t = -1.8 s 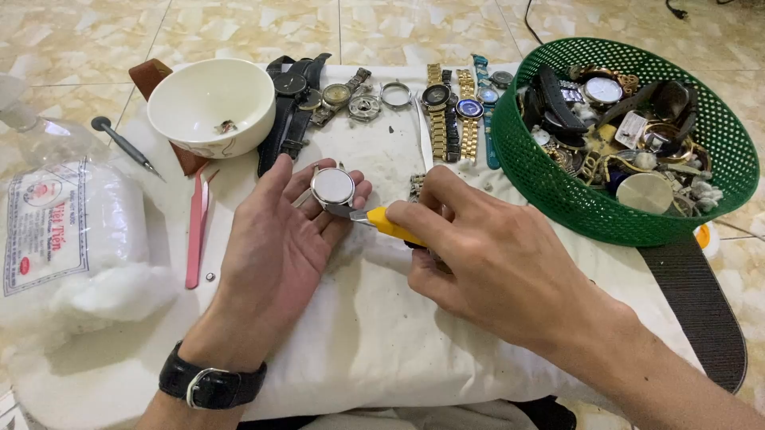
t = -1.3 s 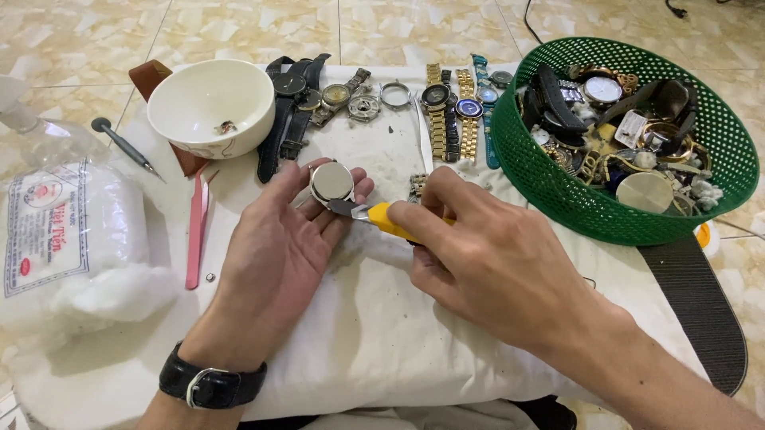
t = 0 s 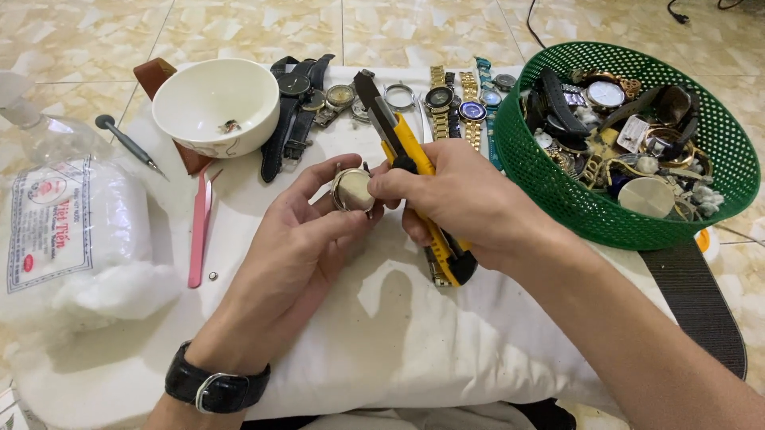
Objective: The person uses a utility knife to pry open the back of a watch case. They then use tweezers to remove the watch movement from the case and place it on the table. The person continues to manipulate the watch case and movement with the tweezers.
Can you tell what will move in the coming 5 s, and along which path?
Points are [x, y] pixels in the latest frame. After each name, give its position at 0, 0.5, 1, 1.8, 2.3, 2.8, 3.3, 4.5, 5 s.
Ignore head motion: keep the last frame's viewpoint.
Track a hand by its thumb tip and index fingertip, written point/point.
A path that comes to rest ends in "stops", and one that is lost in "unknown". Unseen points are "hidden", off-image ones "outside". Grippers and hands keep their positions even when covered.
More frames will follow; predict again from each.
yellow utility knife: [416, 177] [418, 179] [415, 162] [410, 155] [403, 157] [429, 158] [429, 143] [420, 141] [441, 183]
left hand: [357, 221]/[362, 159] [360, 211]/[369, 164] [356, 203]/[372, 165] [354, 200]/[372, 174] [357, 202]/[376, 171] [358, 206]/[369, 171] [358, 205]/[364, 165] [347, 189]/[359, 166] [327, 176]/[348, 155]
right hand: [376, 187]/[378, 197] [380, 182]/[377, 190] [375, 188]/[372, 183] [375, 190]/[372, 185] [373, 191]/[376, 187] [380, 192]/[385, 180] [383, 193]/[386, 170] [373, 182]/[378, 164] [415, 189]/[425, 207]

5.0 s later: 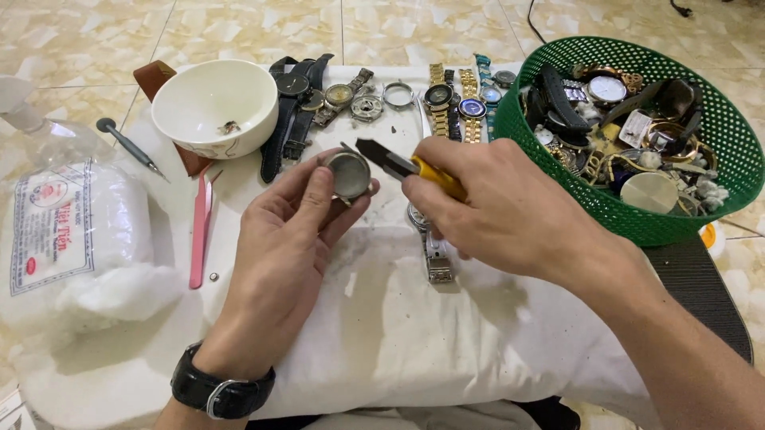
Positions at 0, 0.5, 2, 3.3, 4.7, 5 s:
yellow utility knife: [440, 179] [438, 192] [436, 183] [375, 211] [422, 146] [433, 153]
strapless silver watch case: [347, 176] [345, 178] [338, 185] [278, 225] stops
round shiny watch cover disc: [348, 176] [346, 180] [323, 197] [222, 219] [243, 222] [243, 222]
silver watch with metal bracelet: [430, 236] [430, 236] [430, 236] hidden [424, 204] [425, 207]
left hand: [324, 175]/[346, 153] [321, 175]/[343, 151] [333, 197]/[336, 165] [244, 213]/[242, 187] [432, 229]/[404, 190] [430, 214]/[404, 206]
right hand: [413, 186]/[424, 205] [413, 196]/[431, 227] [380, 199]/[419, 204] [313, 197]/[332, 202] [429, 117]/[423, 87] [471, 179]/[451, 153]

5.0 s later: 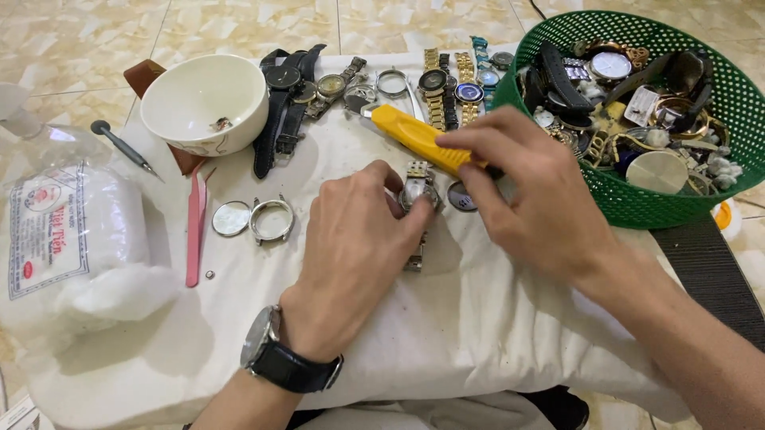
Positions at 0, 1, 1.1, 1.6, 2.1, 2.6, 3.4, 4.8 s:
yellow utility knife: [424, 141] [412, 132] [410, 134] [403, 145] [403, 145] [403, 145] [414, 122] [421, 119]
silver watch with metal bracelet: [418, 197] [388, 191] [391, 193] [386, 198] [387, 201] [387, 201] [397, 205] [389, 203]
pink tweezers: [196, 227] [196, 227] [196, 227] [196, 227] [196, 227] [192, 187] [381, 182] [345, 148]
silver metal tweezers: [415, 100] [415, 100] [415, 100] [432, 86] [447, 75] [433, 122] [446, 112] [446, 193]
left hand: [424, 205]/[398, 197] [370, 174]/[354, 177] [383, 182]/[364, 182] [388, 198]/[373, 181] [309, 171]/[309, 169] [193, 203]/[183, 187] [434, 230]/[391, 178] [379, 167]/[359, 139]
right hand: [466, 166]/[444, 140] [426, 159]/[426, 120] [421, 173]/[419, 125] [406, 107]/[399, 103] [443, 76]/[439, 58] [436, 138]/[437, 140] [437, 137]/[444, 120] [429, 193]/[424, 179]

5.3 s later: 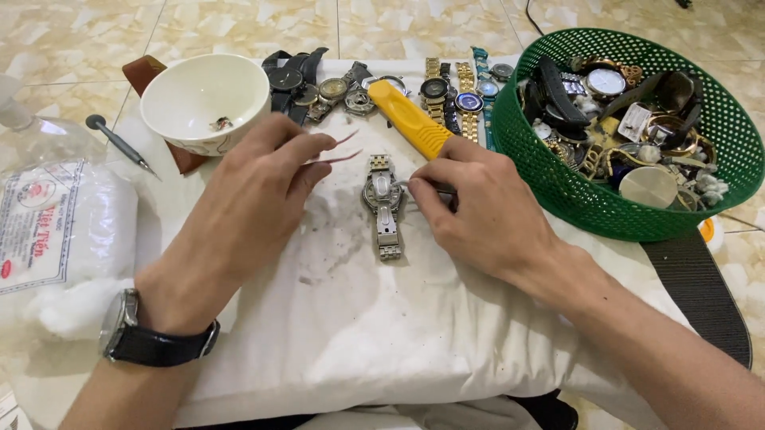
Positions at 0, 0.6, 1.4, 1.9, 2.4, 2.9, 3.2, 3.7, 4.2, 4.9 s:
pink tweezers: [317, 155] [320, 183] [323, 179] [332, 178] [333, 175] [334, 176] [340, 177] [347, 176] stops
silver metal tweezers: [438, 189] [444, 178] [451, 176] [457, 183] [446, 180] [450, 173] [456, 169] [449, 186] [451, 180] [460, 183]
left hand: [325, 166]/[333, 140] [347, 195]/[343, 177] [354, 187]/[357, 167] [360, 179]/[365, 174] [360, 177]/[365, 165] [360, 180]/[358, 173] [364, 182]/[362, 179] stops
right hand: [418, 187]/[417, 185] [420, 180]/[415, 181] [432, 177]/[430, 180] [434, 181]/[430, 183] [414, 182]/[409, 186] [425, 171]/[418, 179] [442, 164]/[430, 175] [419, 180]/[417, 185] [420, 184]/[418, 191] [438, 185]/[433, 188]

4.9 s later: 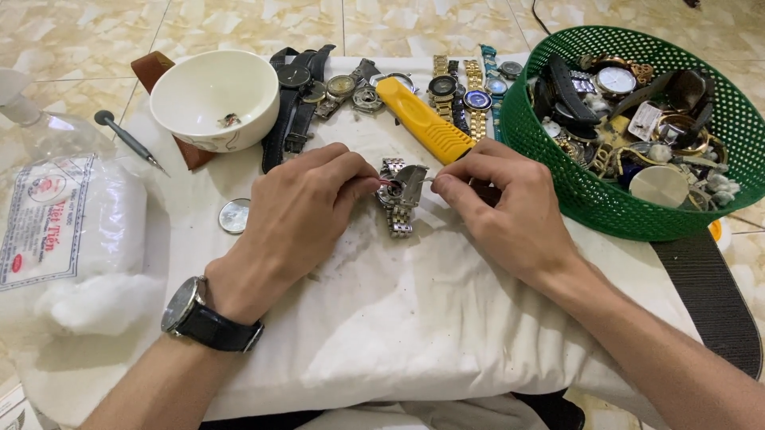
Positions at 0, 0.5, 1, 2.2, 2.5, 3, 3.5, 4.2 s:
silver watch with metal bracelet: [399, 196] [400, 196] [396, 196] [396, 195] [393, 192] [392, 187] [385, 180] [394, 153]
pink tweezers: [355, 179] [355, 178] [354, 180] [355, 181] [335, 178] [371, 168] [361, 149] [359, 143]
silver metal tweezers: [466, 183] [466, 183] [462, 192] [447, 185] [444, 179] [442, 176] [440, 172] [443, 146]
left hand: [375, 181]/[369, 182] [375, 180]/[369, 181] [371, 184]/[371, 182] [372, 183]/[370, 181] [360, 183]/[347, 163] [409, 215]/[364, 193] [386, 179]/[362, 177] [394, 169]/[379, 149]
right hand: [443, 184]/[438, 188] [439, 185]/[436, 186] [436, 195]/[432, 195] [433, 195]/[428, 182] [425, 192]/[420, 182] [424, 194]/[416, 181] [416, 188]/[410, 173] [428, 176]/[419, 174]

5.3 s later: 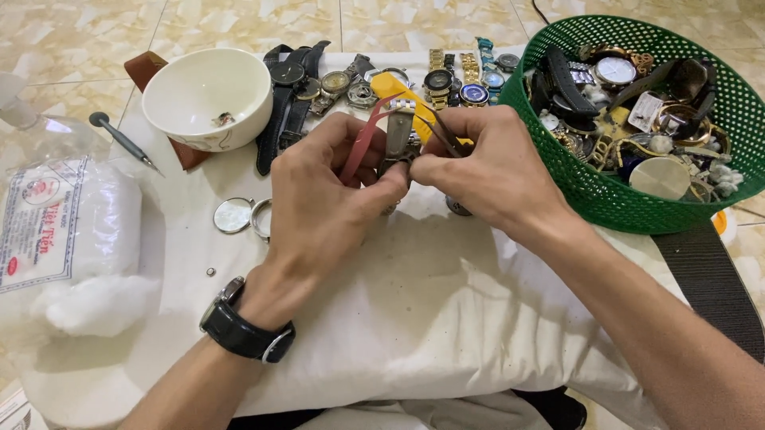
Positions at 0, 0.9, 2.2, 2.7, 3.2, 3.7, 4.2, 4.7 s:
silver watch with metal bracelet: [399, 146] [401, 152] [396, 157] [388, 159] [379, 155] [376, 162] [383, 166] [395, 161]
pink tweezers: [360, 146] [361, 152] [352, 148] [345, 143] [327, 143] [328, 138] [408, 57] [440, 159]
silver metal tweezers: [447, 137] [443, 140] [443, 141] [442, 131] [440, 121] [445, 205] stops
left hand: [400, 176]/[389, 150] [402, 181]/[391, 157] [398, 179]/[384, 165] [393, 168]/[382, 149] [362, 140]/[367, 137] [374, 156]/[365, 149] [383, 162]/[379, 144] [385, 151]/[400, 146]
right hand: [424, 170]/[429, 175] [427, 173]/[427, 181] [419, 173]/[425, 183] [423, 166]/[419, 168] [418, 148]/[409, 147] [427, 129]/[418, 132] [464, 11]/[440, 4] [428, 166]/[421, 148]

